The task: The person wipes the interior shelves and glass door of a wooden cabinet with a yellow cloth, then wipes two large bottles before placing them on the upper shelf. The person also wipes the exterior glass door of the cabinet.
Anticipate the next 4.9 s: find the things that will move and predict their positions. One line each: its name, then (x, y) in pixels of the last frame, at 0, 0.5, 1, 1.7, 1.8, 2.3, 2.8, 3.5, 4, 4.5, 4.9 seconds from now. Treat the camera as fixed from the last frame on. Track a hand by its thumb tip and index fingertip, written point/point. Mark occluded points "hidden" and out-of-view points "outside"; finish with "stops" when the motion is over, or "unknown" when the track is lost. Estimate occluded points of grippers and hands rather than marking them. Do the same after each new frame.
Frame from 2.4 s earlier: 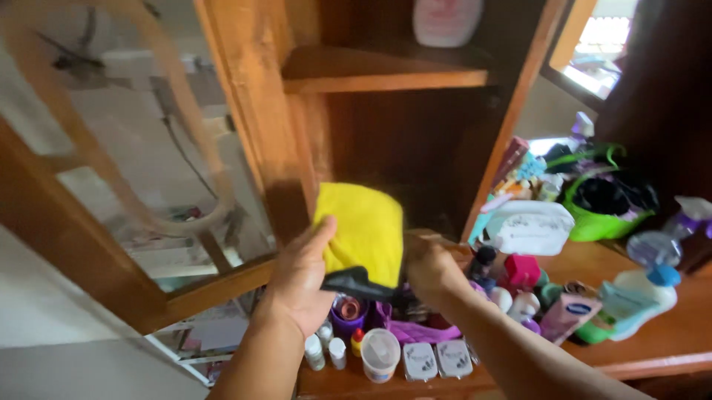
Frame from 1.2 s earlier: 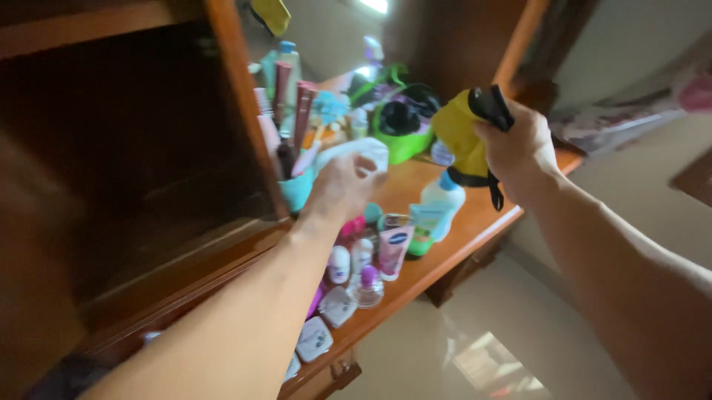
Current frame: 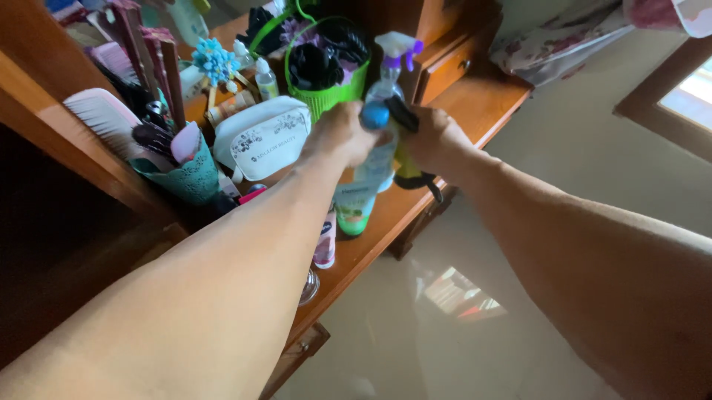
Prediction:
yellow and dark gray cloth: (407, 150) (374, 52) (36, 121) outside outside outside hidden outside outside outside outside
white My Baby bottle with blue cap: (376, 156) (320, 72) (71, 212) outside outside outside outside outside outside outside outside
left hand: (391, 138)/(369, 122) (306, 8)/(295, 13) outside/(37, 143) outside outside outside outside outside outside outside outside
right hand: (398, 138)/(395, 123) (356, 44)/(352, 51) outside/(19, 136) outside outside outside unknown

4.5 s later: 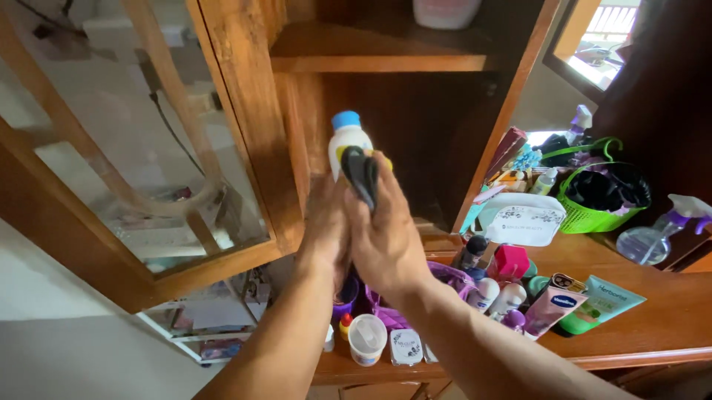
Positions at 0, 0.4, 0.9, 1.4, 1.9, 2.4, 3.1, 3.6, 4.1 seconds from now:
yellow and dark gray cloth: (359, 178) (360, 175) (375, 139) (421, 111) (417, 91) (368, 111) (412, 106) (395, 82) (392, 91)
white My Baby bottle with blue cap: (345, 187) (346, 188) (358, 176) (386, 167) (381, 153) (350, 133) (369, 133) (370, 134) (367, 118)
left hand: (350, 166)/(362, 170) (353, 170)/(367, 168) (360, 157)/(364, 161) (366, 145)/(382, 149) (360, 132)/(378, 136) (342, 118)/(366, 120) (340, 113)/(355, 114) (346, 112)/(374, 119) (347, 108)/(373, 109)
right hand: (360, 187)/(383, 152) (361, 184)/(385, 152) (377, 142)/(398, 118) (402, 111)/(398, 127) (391, 95)/(387, 111) (369, 128)/(392, 94) (382, 112)/(394, 116) (377, 100)/(402, 68) (374, 129)/(409, 73)

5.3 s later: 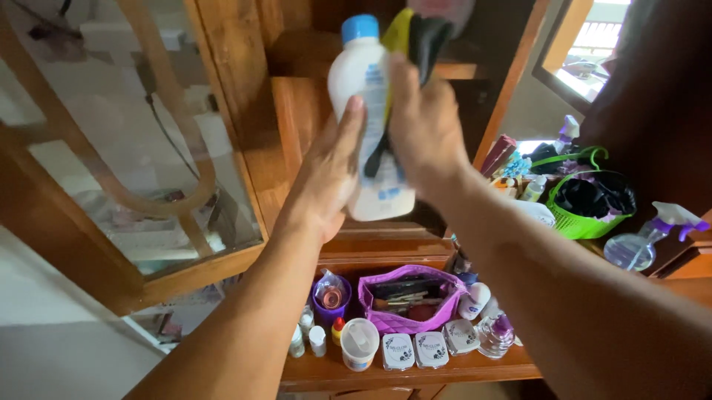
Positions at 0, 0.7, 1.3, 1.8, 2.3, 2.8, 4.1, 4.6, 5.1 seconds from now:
yellow and dark gray cloth: (414, 58) (376, 107) (366, 115) (370, 102) (367, 99) (370, 72) (366, 110) (384, 104) (403, 117)
white My Baby bottle with blue cap: (369, 122) (341, 108) (341, 123) (340, 128) (339, 121) (344, 121) (337, 108) (344, 109) (345, 104)
left hand: (352, 104)/(360, 101) (329, 94)/(341, 106) (325, 108)/(360, 118) (326, 103)/(363, 112) (321, 94)/(353, 106) (322, 87)/(363, 96) (307, 84)/(339, 87) (314, 76)/(354, 91) (301, 64)/(334, 74)
right hand: (397, 61)/(389, 86) (362, 129)/(376, 101) (353, 136)/(380, 89) (356, 103)/(366, 97) (354, 112)/(368, 80) (352, 79)/(373, 50) (358, 119)/(382, 82) (372, 111)/(381, 98) (395, 145)/(401, 119)

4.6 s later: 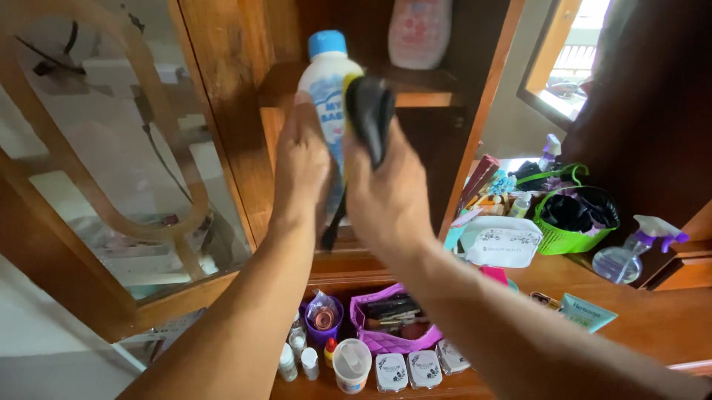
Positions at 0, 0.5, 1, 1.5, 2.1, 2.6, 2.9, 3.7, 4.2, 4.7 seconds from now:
yellow and dark gray cloth: (367, 120) (387, 132) (425, 133) (413, 102) (413, 57) (412, 57) (402, 134) (398, 64) (384, 21) (382, 126)
white My Baby bottle with blue cap: (330, 124) (331, 120) (350, 122) (356, 112) (363, 111) (363, 114) (342, 112) (353, 70) (348, 88) (321, 64)
left hand: (300, 94)/(340, 108) (287, 83)/(320, 92) (316, 81)/(342, 97) (325, 76)/(340, 95) (322, 68)/(373, 83) (333, 66)/(362, 85) (303, 59)/(335, 89) (341, 43)/(360, 73) (337, 59)/(346, 83) (310, 27)/(311, 36)
right hand: (355, 128)/(365, 115) (380, 159)/(386, 134) (450, 86)/(401, 101) (386, 101)/(377, 100) (376, 63)/(365, 62) (387, 45)/(365, 76) (367, 130)/(348, 148) (373, 105)/(366, 97) (353, 5)/(364, 31) (385, 61)/(355, 99)

